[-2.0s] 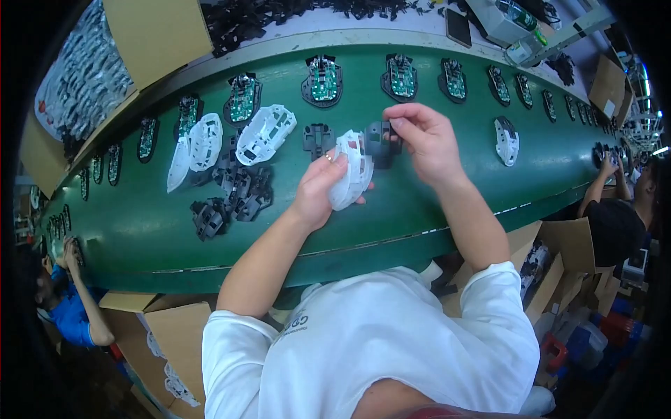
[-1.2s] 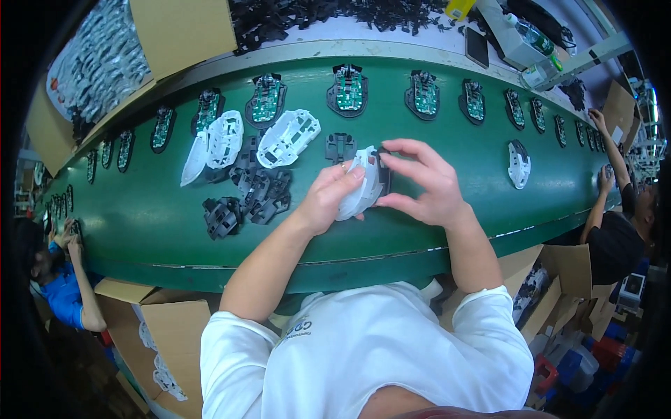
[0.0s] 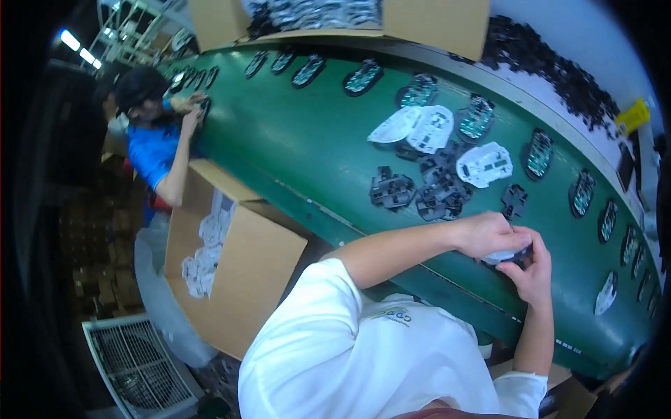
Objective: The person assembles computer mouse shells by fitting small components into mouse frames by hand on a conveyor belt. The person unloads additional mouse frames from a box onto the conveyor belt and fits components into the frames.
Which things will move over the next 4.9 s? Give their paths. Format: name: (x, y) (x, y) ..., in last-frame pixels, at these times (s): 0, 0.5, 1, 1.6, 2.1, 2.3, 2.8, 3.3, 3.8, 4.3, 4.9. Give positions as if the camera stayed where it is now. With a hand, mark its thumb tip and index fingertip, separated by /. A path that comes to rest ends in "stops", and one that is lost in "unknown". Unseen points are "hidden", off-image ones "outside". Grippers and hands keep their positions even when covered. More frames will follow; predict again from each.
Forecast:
white mouse frame: (503, 255) (498, 231) (504, 245) (491, 270) (494, 207) (506, 231) (517, 228) (517, 228) (519, 231) (509, 226) (507, 227)
black mouse button plate: (522, 252) (513, 253) (503, 254) (497, 269) hidden hidden hidden hidden (515, 211) hidden hidden
small black plastic insert: hidden hidden hidden hidden hidden hidden (532, 226) (515, 223) (506, 221) (496, 219) (494, 219)
left hand: (525, 239)/(502, 257) (510, 242)/(486, 232) (501, 267)/(511, 234) (486, 285)/(515, 248) (472, 172)/(501, 183) (509, 206)/(516, 210) (526, 213)/(535, 202) (493, 190)/(519, 203) (512, 215)/(516, 208) (481, 178)/(517, 203) (481, 183)/(506, 195)
right hand: (496, 267)/(513, 229) (489, 259)/(492, 243) (549, 222)/(537, 203) (579, 130)/(581, 136) (505, 214)/(509, 201) (525, 229)/(531, 216) (534, 234)/(537, 227) (514, 234)/(523, 239) (505, 230)/(511, 235) (504, 233)/(524, 197) (491, 233)/(498, 200)

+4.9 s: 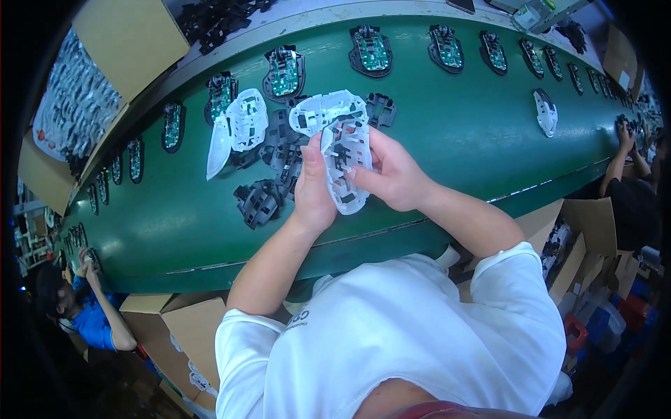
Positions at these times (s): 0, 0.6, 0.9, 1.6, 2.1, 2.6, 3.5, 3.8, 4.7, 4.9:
white mouse frame: (347, 164) (370, 161) (533, 112) (540, 139) stops
small black plastic insert: (342, 158) (362, 152) hidden hidden hidden hidden hidden hidden hidden hidden
left hand: (293, 145)/(341, 124) (328, 157)/(335, 120) (293, 227)/(251, 156) unknown
right hand: (350, 172)/(334, 137) (370, 143)/(356, 123) (520, 116)/(528, 92) unknown

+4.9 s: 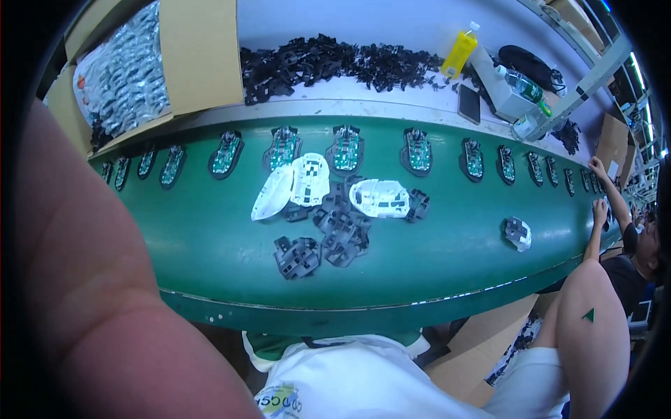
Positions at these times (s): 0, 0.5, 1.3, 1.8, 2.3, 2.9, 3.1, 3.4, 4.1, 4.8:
white mouse frame: (380, 198) (380, 198) (348, 216) (202, 218) (196, 190) (241, 275) (246, 272) (266, 244) (332, 226) (328, 229)
black mouse button plate: (417, 205) (417, 205) (417, 205) (417, 205) (417, 205) (417, 205) (213, 227) (281, 192) (353, 222) (351, 227)
white mouse frame: (309, 179) (309, 179) (266, 214) (162, 212) (137, 220) (145, 208) stops
white mouse frame: (273, 193) (273, 193) (222, 240) (141, 242) (138, 240) stops
pile of black button plates: (329, 233) (329, 233) (324, 247) (187, 241) (185, 235) stops
left hand: (183, 207)/(106, 61) (311, 203)/(310, 153) (311, 294)/(287, 229) (194, 267)/(179, 231) (146, 242)/(126, 219) (261, 283)/(212, 244) (265, 280)/(226, 236) (278, 253)/(271, 228) (345, 244)/(338, 214) (339, 247)/(336, 213)
right hand: (608, 282)/(600, 259) (431, 220)/(428, 172) (355, 280)/(337, 217) (197, 266)/(196, 215) (197, 206)/(189, 166) (282, 241)/(265, 220) (236, 225)/(216, 219) (285, 185)/(273, 178) (351, 236)/(353, 194) (348, 245)/(355, 204)

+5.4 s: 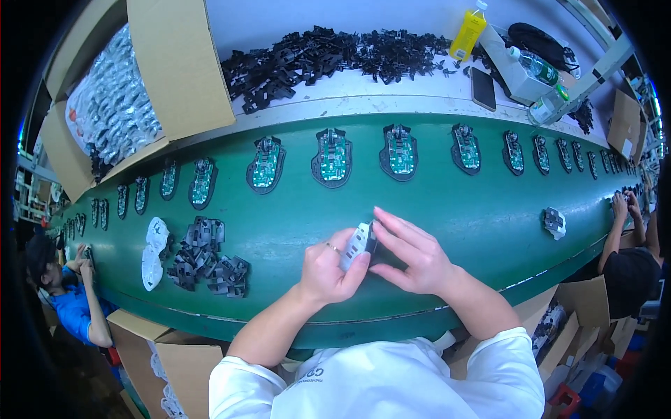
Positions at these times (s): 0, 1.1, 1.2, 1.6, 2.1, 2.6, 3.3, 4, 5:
white mouse frame: (356, 246) (345, 267) (344, 265) (340, 257) (349, 251) (376, 242) (334, 233) (354, 250) (351, 258)
black mouse button plate: (371, 241) hidden hidden (350, 235) (363, 229) (389, 219) hidden hidden hidden
small black plastic insert: hidden hidden hidden hidden hidden hidden (395, 225) (361, 243) (346, 253)
left hand: (366, 254)/(359, 230) (362, 265)/(350, 261) (369, 256)/(357, 259) (371, 260)/(338, 205) (373, 254)/(352, 199) (390, 253)/(377, 196) (319, 210)/(343, 203) (331, 228)/(363, 219) (328, 250)/(355, 211)
right hand: (376, 266)/(377, 224) (365, 276)/(361, 258) (373, 272)/(370, 255) (366, 237)/(367, 241) (379, 79)/(384, 75) (404, 72)/(396, 53) (383, 228)/(385, 223) (369, 249)/(377, 249) (352, 266)/(344, 230)

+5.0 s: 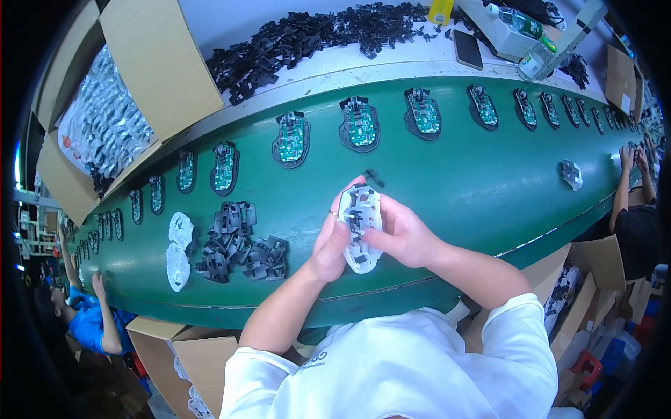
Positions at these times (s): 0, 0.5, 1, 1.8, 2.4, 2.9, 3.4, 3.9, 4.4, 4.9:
white mouse frame: (361, 227) (354, 226) (352, 228) (524, 157) (537, 181) stops
white mouse frame: (180, 229) (180, 229) (180, 229) (180, 229) (180, 229) (180, 229) (180, 229) (180, 229) (211, 215) (390, 216)
small black plastic insert: (374, 177) (374, 177) (374, 177) (374, 177) (374, 177) (393, 181) (413, 186) (432, 190) hidden hidden
left hand: (337, 222)/(359, 182) (329, 216)/(349, 181) (321, 225)/(331, 179) (373, 229)/(375, 207) (393, 242)/(398, 222) (355, 288)/(354, 269) (227, 240)/(204, 222) (190, 215)/(174, 204) (209, 243)/(208, 198) (388, 247)/(381, 190)
right hand: (363, 236)/(351, 201) (353, 234)/(345, 201) (337, 214)/(326, 209) (518, 163)/(526, 144) (466, 188)/(466, 169) (409, 176)/(404, 170) (420, 183)/(419, 178) (423, 174)/(424, 172) (420, 177)/(418, 172) (416, 177)/(416, 174)

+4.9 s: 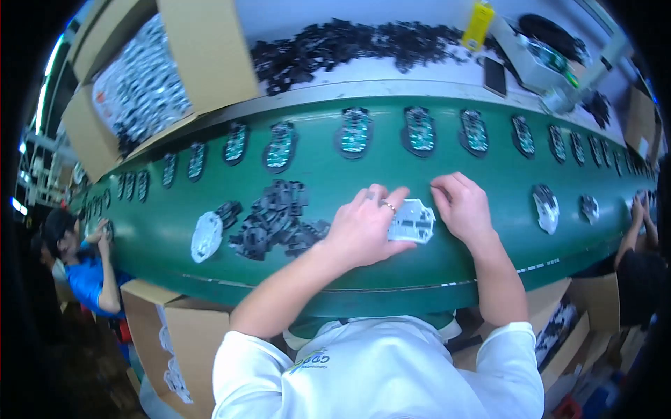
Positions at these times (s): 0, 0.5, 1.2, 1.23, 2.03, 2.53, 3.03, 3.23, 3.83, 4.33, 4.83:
white mouse frame: (409, 221) (408, 208) (386, 212) (389, 212) (385, 203) (397, 205) (379, 200) (385, 209) (382, 213) (379, 209) (364, 199)
small black plastic insert: hidden hidden (398, 195) (397, 196) (389, 190) (388, 194) (386, 198) (386, 200) (380, 205) (379, 202) (360, 190)
left hand: (402, 250)/(405, 195) (407, 231)/(381, 170) (376, 214)/(373, 189) (373, 207)/(374, 191) (372, 207)/(390, 190) (377, 217)/(380, 190) (332, 201)/(356, 180) (362, 202)/(385, 187) (366, 209)/(374, 186) (354, 204)/(371, 187) (344, 200)/(355, 176)
right hand: (437, 190)/(438, 187) (424, 196)/(427, 193) (404, 206)/(406, 201) (403, 207)/(405, 203) (400, 209)/(407, 210) (380, 210)/(385, 207) (373, 209)/(371, 180) (390, 222)/(393, 184) (382, 223)/(380, 201) (379, 228)/(371, 196) (376, 218)/(375, 181)

